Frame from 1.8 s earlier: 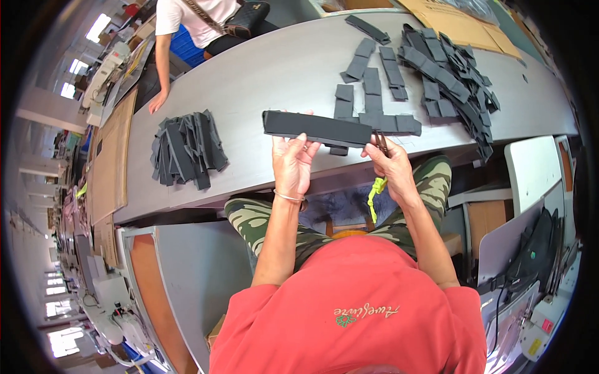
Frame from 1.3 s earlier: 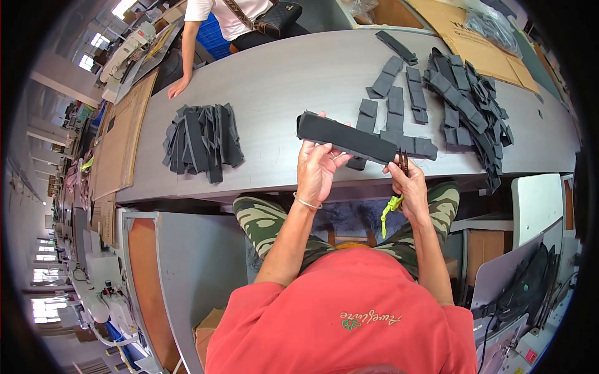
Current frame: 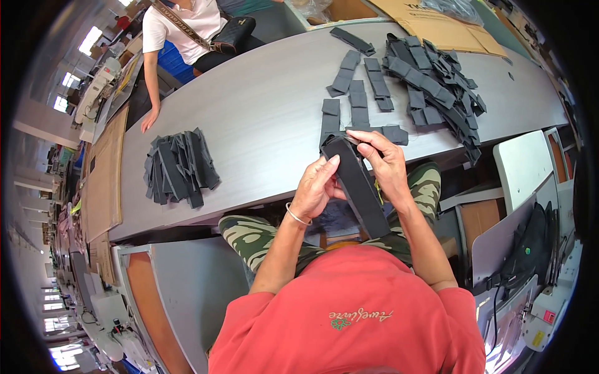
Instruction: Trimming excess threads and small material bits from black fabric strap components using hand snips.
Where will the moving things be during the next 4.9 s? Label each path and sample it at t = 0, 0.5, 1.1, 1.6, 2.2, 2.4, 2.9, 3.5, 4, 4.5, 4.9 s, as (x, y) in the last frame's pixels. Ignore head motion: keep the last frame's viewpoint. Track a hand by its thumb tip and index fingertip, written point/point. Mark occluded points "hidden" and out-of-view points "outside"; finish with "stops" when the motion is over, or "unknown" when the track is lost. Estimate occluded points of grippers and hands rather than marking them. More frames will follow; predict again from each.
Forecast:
thread snips with neon yellow cord: (360, 143) (370, 147) (403, 190) (560, 252) (565, 223) (564, 211) (562, 210) (413, 109) (394, 149) (387, 139) (398, 125)
black fabric strap with gray loops: (356, 187) (363, 189) (368, 161) (557, 228) (557, 211) (556, 200) (550, 219) hidden hidden hidden hidden
black fabric strap with gray loops: (387, 135) (387, 135) (387, 135) (387, 135) (387, 135) (387, 135) (387, 135) (387, 135) (387, 135) (368, 132) (371, 95)
left hand: (332, 157)/(349, 155) (339, 157)/(353, 159) (364, 140)/(368, 126) outside outside/(498, 364) outside/(506, 356) outside/(514, 354) (396, 220)/(406, 214) unknown
right hand: (359, 146)/(351, 134) (367, 149)/(358, 136) (387, 191)/(391, 172) (556, 240)/(560, 236) (560, 217)/(562, 212) (560, 207)/(562, 201) (563, 205)/(567, 202) (408, 110)/(403, 105) (390, 150)/(388, 151) (380, 145)/(384, 128) (385, 122)/(379, 129)

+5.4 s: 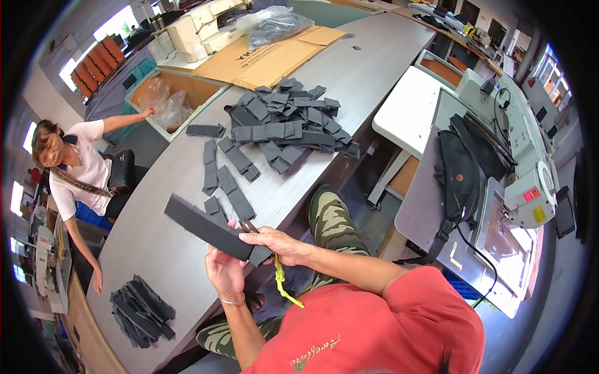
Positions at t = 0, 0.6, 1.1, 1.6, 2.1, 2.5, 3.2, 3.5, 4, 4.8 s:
thread snips with neon yellow cord: (250, 229) (259, 218) (232, 213) (244, 210) (234, 228) (242, 201) (250, 206) (242, 235) (241, 233) (267, 207)
black fabric strap with gray loops: (213, 230) (211, 246) (226, 246) (229, 249) (238, 250) (241, 247) (199, 234) (202, 243) (204, 235) (212, 220)
left hand: (210, 247)/(218, 226) (214, 242)/(218, 226) (231, 243)/(236, 225) (236, 246)/(241, 233) (243, 249)/(247, 245) (245, 252)/(249, 248) (190, 280)/(210, 242) (226, 247)/(215, 234) (230, 241)/(209, 231) (236, 231)/(213, 220)
right hand: (240, 234)/(236, 249) (250, 229)/(243, 214) (238, 215)/(227, 207) (244, 212)/(235, 209) (238, 227)/(227, 222) (238, 214)/(225, 198) (238, 215)/(238, 218) (233, 238)/(236, 237) (247, 231)/(246, 230) (259, 210)/(264, 222)

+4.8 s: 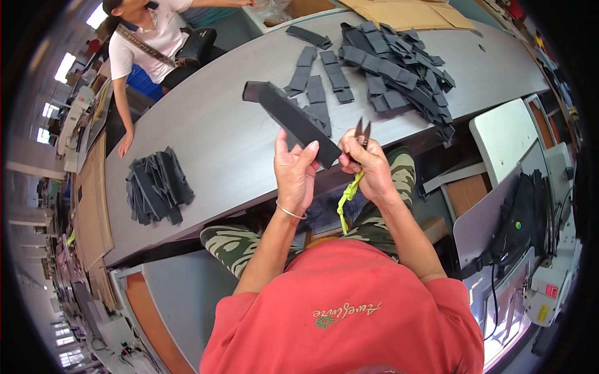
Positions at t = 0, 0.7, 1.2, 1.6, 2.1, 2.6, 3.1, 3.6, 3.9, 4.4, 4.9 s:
thread snips with neon yellow cord: (361, 137) (345, 147) (334, 147) (350, 149) (355, 152) (329, 163) (311, 139) (328, 158) (322, 162) (298, 142) (324, 123)
black fabric strap with gray loops: (294, 122) (279, 125) (284, 131) (306, 126) (303, 131) (285, 152) (292, 159) (274, 151) (287, 157) (291, 162) (294, 174)
left hand: (313, 145)/(288, 123) (294, 142)/(280, 123) (296, 149)/(287, 131) (304, 156)/(292, 134) (307, 145)/(301, 115) (287, 144)/(288, 128) (297, 152)/(302, 149) (276, 143)/(278, 124) (285, 150)/(292, 143) (293, 156)/(297, 154) (299, 168)/(305, 157)
right hand: (351, 136)/(348, 151) (341, 153)/(336, 140) (330, 151)/(324, 140) (332, 153)/(331, 136) (336, 160)/(332, 136) (317, 172)/(313, 148) (314, 143)/(305, 132) (313, 164)/(312, 142) (308, 169)/(313, 164) (299, 149)/(294, 137) (315, 132)/(314, 103)

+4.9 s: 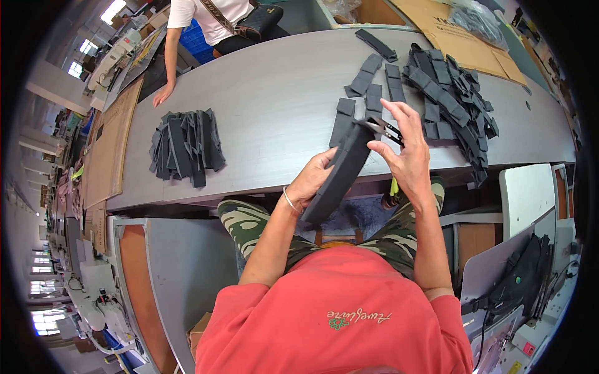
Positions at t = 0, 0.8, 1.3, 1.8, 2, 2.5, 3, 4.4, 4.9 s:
thread snips with neon yellow cord: (388, 132) (395, 150) (385, 161) (368, 170) (372, 164) (354, 165) (357, 181) (340, 188) (337, 201)
black fabric strap with gray loops: (341, 171) (360, 135) (341, 141) (307, 131) (313, 132) (316, 129) (339, 156) (332, 153) (320, 158)
left hand: (349, 166)/(355, 157) (332, 141)/(345, 122) (350, 153)/(357, 131) (317, 133)/(327, 128) (328, 142)/(333, 138) (334, 151)/(335, 139) (343, 170)/(346, 171) (180, 123)/(181, 120) (310, 152)/(333, 150)
right hand: (377, 137)/(386, 110) (375, 148)/(377, 144) (364, 163)/(370, 162) (359, 177)/(356, 162) (361, 172)/(359, 148) (352, 170)/(349, 154) (359, 180)/(343, 165) (348, 188)/(333, 179) (338, 196)/(321, 186)

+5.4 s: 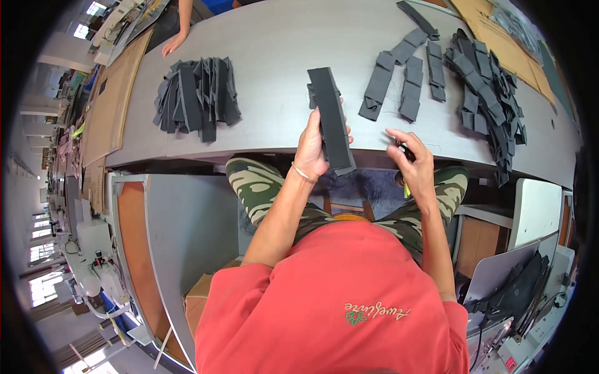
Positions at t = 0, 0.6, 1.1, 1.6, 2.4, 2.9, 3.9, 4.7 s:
thread snips with neon yellow cord: (402, 148) (376, 142) (404, 137) (393, 149) (415, 152) (430, 144) (398, 149) (401, 143)
black fabric strap with gray loops: (330, 120) (350, 117) (355, 121) (356, 119) (371, 124) (393, 159) (384, 139) (389, 143)
left hand: (320, 106)/(341, 102) (329, 98)/(358, 113) (336, 99)/(362, 113) (347, 100)/(361, 109) (374, 149)/(364, 115) (382, 165)/(379, 147) (381, 144)/(382, 140) (385, 149)/(385, 143)
right hand: (389, 151)/(389, 133) (372, 149)/(371, 132) (395, 140)/(397, 124) (379, 162)/(384, 137) (407, 149)/(404, 135) (418, 138)/(413, 129) (403, 154)/(403, 143) (402, 148)/(402, 137)

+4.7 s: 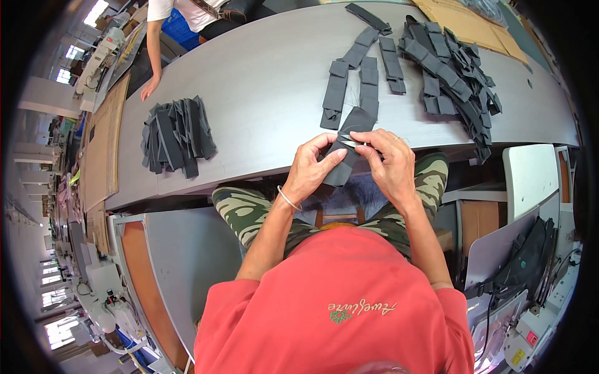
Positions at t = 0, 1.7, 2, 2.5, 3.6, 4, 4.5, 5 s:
thread snips with neon yellow cord: (358, 143) (396, 125) (384, 141) (376, 147) (367, 146) (357, 144) (370, 143) (346, 140)
black fabric strap with gray loops: (348, 145) (337, 134) (326, 109) (332, 124) (311, 122) (313, 130) (318, 130) (318, 130)
left hand: (345, 153)/(345, 146) (336, 152)/(338, 141) (341, 149)/(338, 141) (338, 155)/(333, 142) (327, 132)/(295, 113) (333, 141)/(283, 110) (340, 148)/(291, 107) (342, 152)/(296, 109)
right hand: (360, 147)/(358, 137) (381, 132)/(382, 123) (366, 143)/(362, 134) (358, 154)/(355, 134) (364, 153)/(360, 139) (365, 151)/(361, 139) (368, 147)/(365, 141) (351, 142)/(351, 134)

